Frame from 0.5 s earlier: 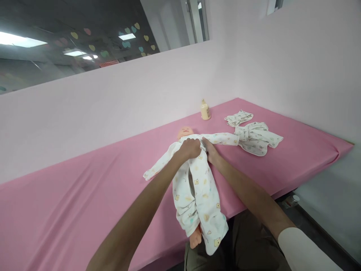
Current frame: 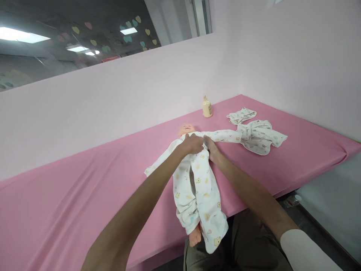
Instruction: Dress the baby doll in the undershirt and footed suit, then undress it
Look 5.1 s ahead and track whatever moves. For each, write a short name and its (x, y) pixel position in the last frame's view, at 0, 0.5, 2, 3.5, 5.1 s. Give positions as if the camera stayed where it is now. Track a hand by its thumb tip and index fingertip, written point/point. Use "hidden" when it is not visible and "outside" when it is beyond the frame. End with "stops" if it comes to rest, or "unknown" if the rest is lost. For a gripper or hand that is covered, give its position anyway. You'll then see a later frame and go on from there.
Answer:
white patterned baby shirt: (187, 142) (187, 142) (189, 145) (191, 148) (193, 151)
patterned footed suit: (198, 190) (200, 189) (197, 199) stops
left hand: (201, 148)/(198, 150) (198, 139)/(197, 140) (168, 158)/(163, 149) (172, 169)/(174, 168) (184, 140)/(188, 140)

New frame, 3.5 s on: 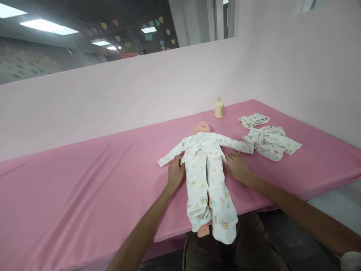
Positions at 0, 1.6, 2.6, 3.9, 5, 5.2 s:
white patterned baby shirt: (203, 145) (204, 148) (204, 148) (201, 150) (198, 150) (197, 151)
left hand: (183, 161)/(185, 162) (197, 136)/(200, 136) (197, 134)/(202, 136) (199, 137)/(203, 137) (192, 140)/(192, 142) (194, 140)/(198, 136)
right hand: (227, 163)/(225, 164) (201, 132)/(201, 132) (203, 134)/(206, 134) (203, 134)/(205, 137) (208, 145)/(208, 148) (207, 145)/(208, 148)

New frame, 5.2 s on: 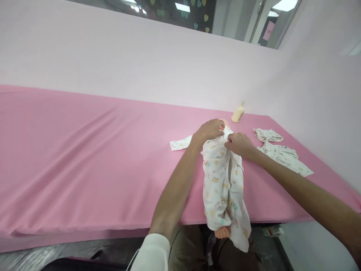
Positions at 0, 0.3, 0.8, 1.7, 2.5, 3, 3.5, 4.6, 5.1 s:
left hand: (222, 134)/(225, 131) (222, 145)/(222, 144) (220, 143)/(221, 144) (220, 145)/(221, 145) (222, 145)/(221, 145) (220, 146)/(221, 145) (221, 145)/(221, 146) (181, 130)/(180, 130) (207, 132)/(203, 131)
right hand: (230, 143)/(231, 146) (228, 144)/(233, 147) (228, 147)/(228, 146) (229, 145)/(230, 149) (226, 147)/(228, 149) (227, 146)/(234, 148) (226, 147)/(228, 147) (259, 150)/(262, 152) (233, 138)/(232, 135)

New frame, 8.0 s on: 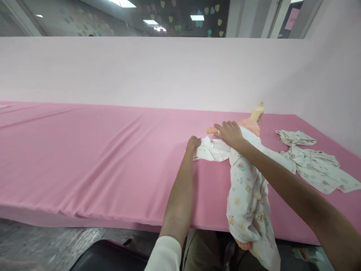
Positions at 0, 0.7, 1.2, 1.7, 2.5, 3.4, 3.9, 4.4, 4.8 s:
baby doll: (248, 154) (239, 156) (239, 154) (239, 154) (237, 154) stops
white patterned baby shirt: (215, 150) (208, 154) (264, 156) (266, 155) (269, 153) (267, 158) (263, 158) (265, 162) (267, 162)
left hand: (201, 140)/(201, 143) (202, 131)/(205, 133) (213, 127)/(212, 129) (257, 142)/(253, 146) (254, 144)/(252, 143) (251, 145)/(252, 141) (255, 149)/(256, 153) (261, 154)/(260, 152) (258, 152)/(259, 151)
right hand: (216, 134)/(216, 128) (201, 146)/(201, 142) (277, 143)/(274, 145) unknown

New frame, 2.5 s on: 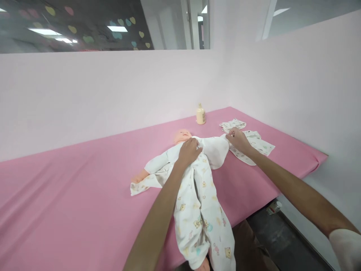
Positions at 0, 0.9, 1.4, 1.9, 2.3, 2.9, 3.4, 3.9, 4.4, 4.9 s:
white patterned baby shirt: (214, 151) (219, 153) (216, 156) (219, 158) (220, 157) (222, 156) (220, 157) (223, 154) (225, 151) (226, 156)
left hand: (200, 148)/(199, 147) (198, 150)/(200, 145) (204, 151)/(207, 154) (211, 153)/(211, 151) (209, 152)/(210, 151) (209, 151)/(213, 146) (212, 151)/(213, 150) (210, 147)/(215, 146) (210, 147)/(214, 146) (218, 149)/(219, 146)
right hand: (228, 137)/(230, 136) (245, 139)/(242, 138) (221, 148)/(227, 150) (225, 147)/(224, 152) (232, 150)/(230, 152) (241, 143)/(239, 145) (227, 148)/(228, 149) unknown

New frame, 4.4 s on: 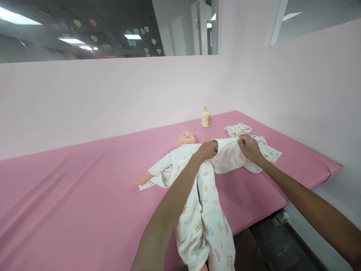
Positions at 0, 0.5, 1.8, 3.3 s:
white patterned baby shirt: (228, 155) (229, 160) (227, 165) (227, 163)
left hand: (214, 150)/(217, 150) (221, 153)/(223, 149) (224, 152)/(220, 148) (180, 160)/(187, 161)
right hand: (240, 142)/(242, 146) (242, 148)/(243, 151) (236, 156)/(237, 157) (201, 151)/(197, 162)

